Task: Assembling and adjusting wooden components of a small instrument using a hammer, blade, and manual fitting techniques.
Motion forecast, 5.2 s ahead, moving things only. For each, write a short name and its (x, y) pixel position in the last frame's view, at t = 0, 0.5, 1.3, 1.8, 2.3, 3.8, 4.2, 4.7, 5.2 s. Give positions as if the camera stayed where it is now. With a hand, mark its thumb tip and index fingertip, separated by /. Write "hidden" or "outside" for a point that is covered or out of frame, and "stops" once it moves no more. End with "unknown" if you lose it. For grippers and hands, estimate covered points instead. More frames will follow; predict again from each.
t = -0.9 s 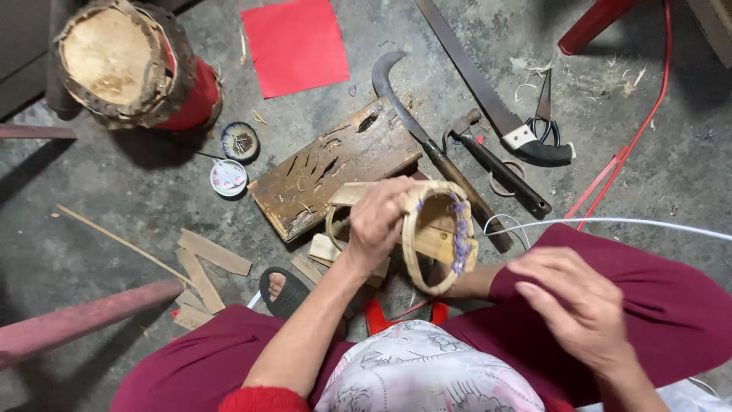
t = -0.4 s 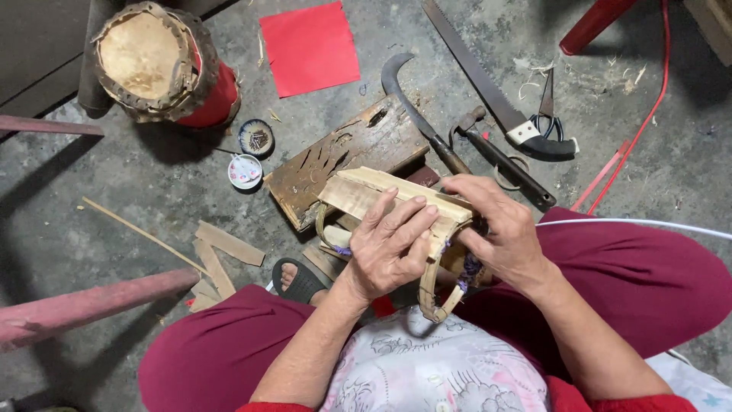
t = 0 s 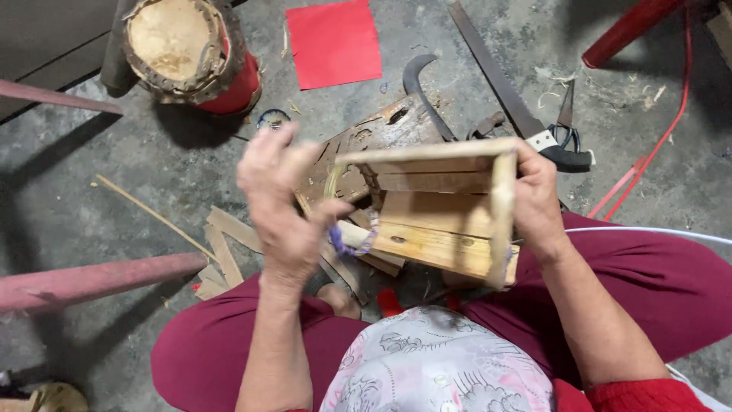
wooden slat drum frame with bamboo hoops: (421, 212) (389, 202) (398, 209) (387, 199) (360, 187) (338, 188) (326, 161) (334, 150) (333, 147)
left hand: (341, 215)/(330, 162) (321, 189)/(317, 177) (334, 196)/(331, 189) (312, 188)/(325, 188) (299, 194)/(328, 180) (280, 192)/(324, 186) (277, 188)/(300, 196) (286, 164)/(275, 164) (276, 131)/(268, 121)
right hand: (478, 165)/(481, 161) (413, 164)/(417, 171) (419, 184)/(417, 177) (408, 184)/(414, 189) (396, 202)/(391, 213) (363, 183)/(374, 172) (347, 145)/(375, 152) (360, 134)/(373, 147) (361, 178)/(377, 112)

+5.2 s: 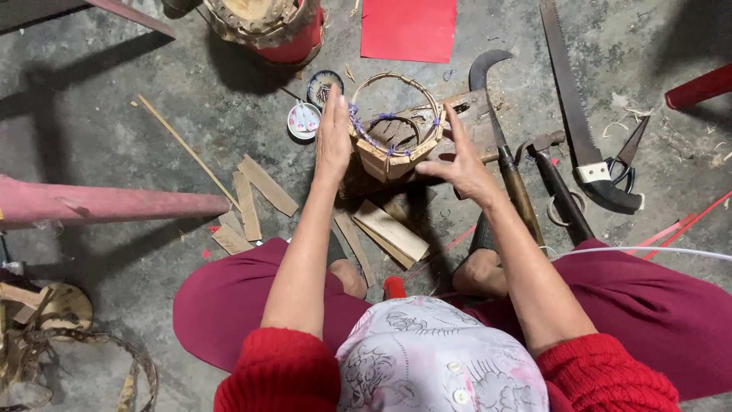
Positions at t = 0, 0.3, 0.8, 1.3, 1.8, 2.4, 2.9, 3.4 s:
wooden slat drum frame with bamboo hoops: (395, 128) (397, 127) (401, 126) (393, 127) (269, 101) (267, 156) stops
left hand: (344, 98)/(334, 84) (347, 96)/(356, 81) (361, 97)/(362, 79) (401, 162)/(410, 145) (309, 128)/(285, 110) (291, 183)/(283, 175) (282, 184)/(277, 175) (283, 190)/(279, 179)
right hand: (415, 167)/(449, 102) (401, 165)/(445, 99) (404, 160)/(448, 98) (415, 172)/(445, 106) (427, 157)/(437, 131) (412, 189)/(414, 171) (415, 211)/(416, 198) (420, 216)/(421, 206)

